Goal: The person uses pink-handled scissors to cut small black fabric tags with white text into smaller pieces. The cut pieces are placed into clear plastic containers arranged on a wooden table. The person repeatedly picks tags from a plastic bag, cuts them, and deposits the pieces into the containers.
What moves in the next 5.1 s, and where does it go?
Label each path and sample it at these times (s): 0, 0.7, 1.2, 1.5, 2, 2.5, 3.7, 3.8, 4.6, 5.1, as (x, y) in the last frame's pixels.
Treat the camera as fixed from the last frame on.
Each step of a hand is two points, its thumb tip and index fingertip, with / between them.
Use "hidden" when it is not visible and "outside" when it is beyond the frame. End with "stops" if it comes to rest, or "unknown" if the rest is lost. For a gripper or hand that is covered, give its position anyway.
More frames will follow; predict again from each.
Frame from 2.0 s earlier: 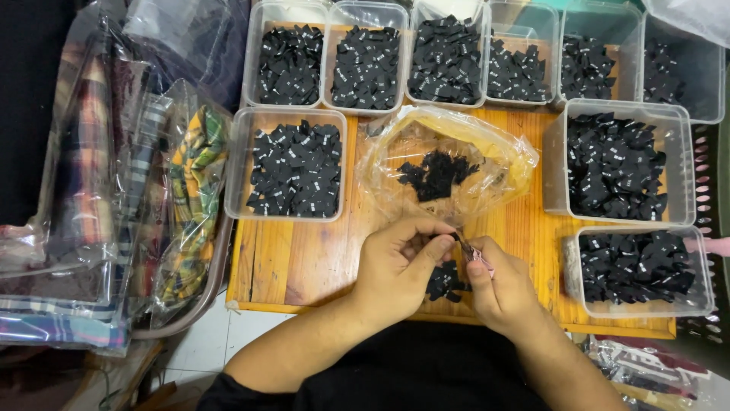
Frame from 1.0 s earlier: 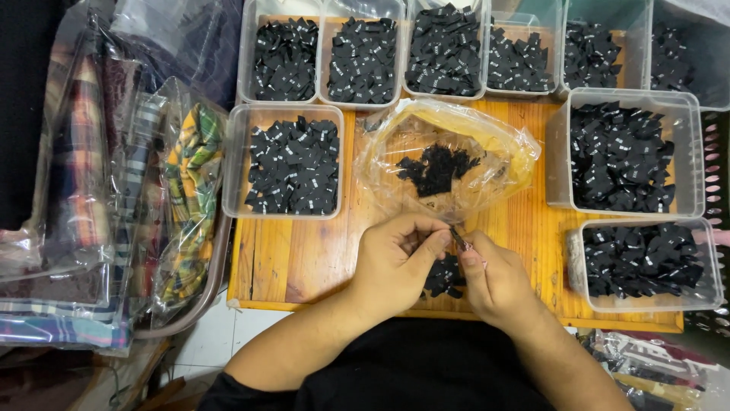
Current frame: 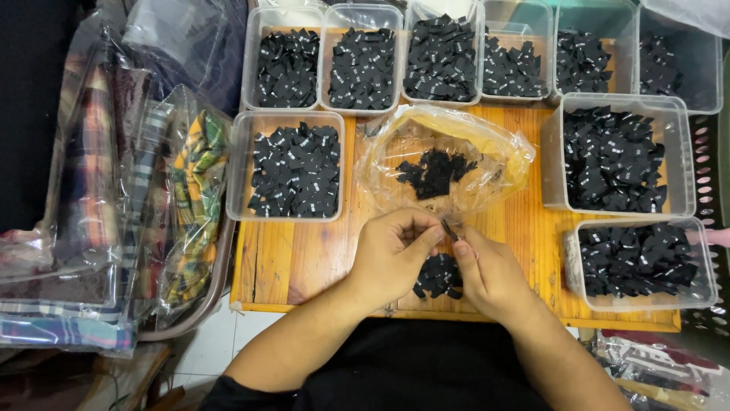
pink-handled thread scissors: (455, 236) (455, 230) (475, 232) (483, 236) (488, 218) (484, 220) (496, 230) (496, 230) (496, 246) (498, 228)
small black fabric tag: hidden hidden hidden hidden hidden hidden hidden hidden (459, 253) (456, 228)
left hand: (438, 228)/(443, 225) (438, 218)/(442, 218) (430, 219)/(446, 212) (437, 224)/(454, 215) (604, 283)/(617, 279) (626, 277)/(645, 272) (434, 248)/(433, 254) (436, 249)/(435, 253) (460, 252)/(464, 253) (455, 233)/(456, 219)
right hand: (461, 242)/(453, 255) (466, 229)/(455, 253) (492, 230)/(471, 258) (500, 233)/(474, 259) (501, 225)/(481, 242) (493, 226)/(474, 243) (508, 227)/(481, 246) (506, 227)/(480, 247) (460, 255)/(464, 246) (466, 231)/(462, 230)

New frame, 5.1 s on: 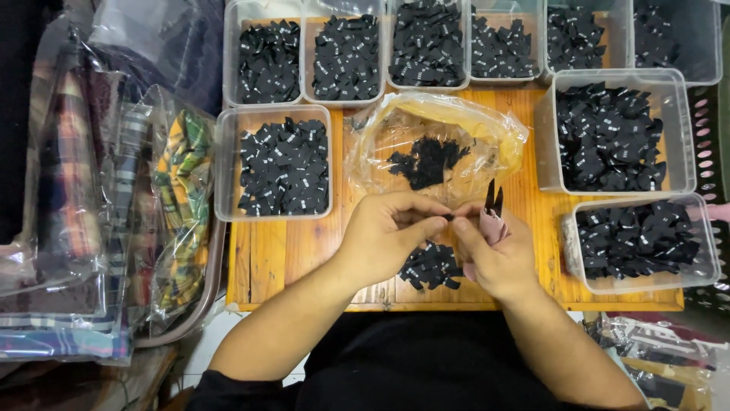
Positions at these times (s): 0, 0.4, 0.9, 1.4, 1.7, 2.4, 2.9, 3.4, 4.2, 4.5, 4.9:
pink-handled thread scissors: (493, 215) (461, 229) (456, 232) (455, 232) (453, 231) (450, 228) (445, 220) (446, 217) (474, 211) stops
small black fabric tag: (449, 217) (440, 214) (439, 217) (440, 217) (441, 217) (440, 214) (437, 208) (437, 206) (437, 195) (438, 202) (431, 205)
left hand: (447, 222)/(448, 207) (437, 216)/(439, 205) (433, 214)/(436, 212) (436, 213)/(439, 212) (437, 214)/(441, 212) (437, 214)/(440, 212) (435, 207)/(440, 205) (432, 204)/(438, 201) (437, 203)/(438, 194) (440, 208)/(439, 196) (438, 212)/(441, 193)
right hand: (460, 219)/(456, 218) (471, 236)/(453, 241) (461, 241)/(448, 240) (462, 236)/(447, 240) (462, 236)/(446, 243) (459, 234)/(444, 243) (454, 222)/(443, 239) (455, 211)/(447, 241) (490, 211)/(465, 238) stops

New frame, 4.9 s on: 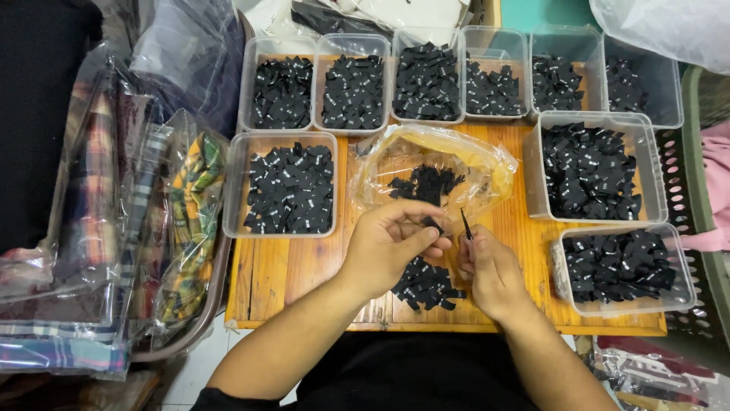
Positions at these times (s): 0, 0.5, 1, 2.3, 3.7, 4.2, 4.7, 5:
pink-handled thread scissors: (469, 234) (462, 240) (457, 243) (446, 236) stops
left hand: (439, 231)/(442, 214) (433, 229)/(437, 216) (438, 232)/(435, 212) (434, 231)/(428, 216) (435, 230)/(426, 211) (433, 229)/(424, 209) stops
right hand: (484, 235)/(459, 262) (474, 242)/(452, 267) (463, 248)/(452, 257) (447, 235)/(439, 245) (450, 232)/(438, 245) (453, 237)/(443, 254) stops

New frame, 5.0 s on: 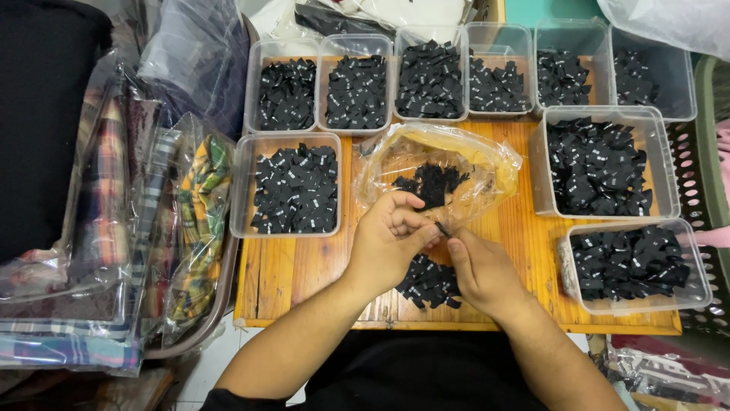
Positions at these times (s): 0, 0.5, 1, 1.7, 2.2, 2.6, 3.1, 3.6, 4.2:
pink-handled thread scissors: (447, 235) (459, 233) (456, 239) (454, 238) (451, 234) (473, 225) (462, 229) (466, 234) (488, 233)
left hand: (434, 229)/(423, 205) (435, 227)/(422, 206) (441, 231)/(430, 209) (441, 234)/(430, 212) (438, 230)/(427, 211) (429, 222)/(427, 206) (415, 208)/(410, 193) (421, 212)/(413, 195) (424, 223)/(428, 201)
right hand: (455, 240)/(450, 255) (469, 235)/(457, 256) (464, 243)/(455, 256) (460, 239)/(452, 254) (459, 230)/(451, 252) (472, 228)/(458, 237) (457, 238)/(469, 221) (462, 243)/(459, 209) (461, 238)/(469, 231)

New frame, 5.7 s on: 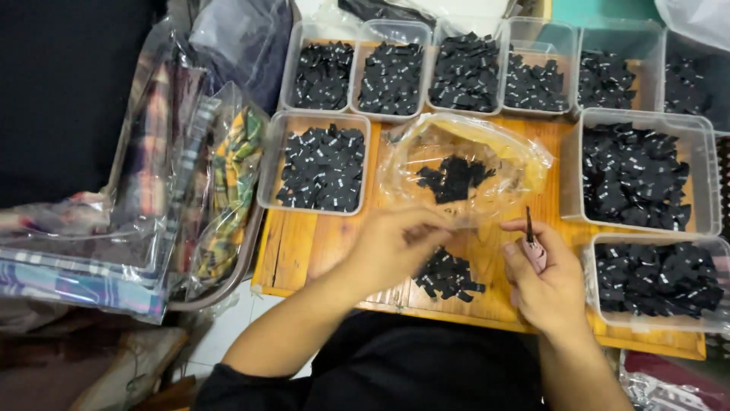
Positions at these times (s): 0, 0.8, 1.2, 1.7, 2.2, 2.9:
pink-handled thread scissors: (532, 243) (508, 248) (503, 247) (487, 252) (481, 251) (491, 237)
left hand: (449, 234)/(451, 229) (416, 242)/(424, 239) (426, 258)/(444, 243) (437, 256)/(453, 247) (451, 255)/(459, 244) (447, 249)/(449, 216)
right hand: (509, 248)/(504, 229) (484, 249)/(488, 239) (486, 251)/(483, 239) (473, 254)/(472, 244) (467, 258)/(468, 242) (463, 246)/(461, 239)

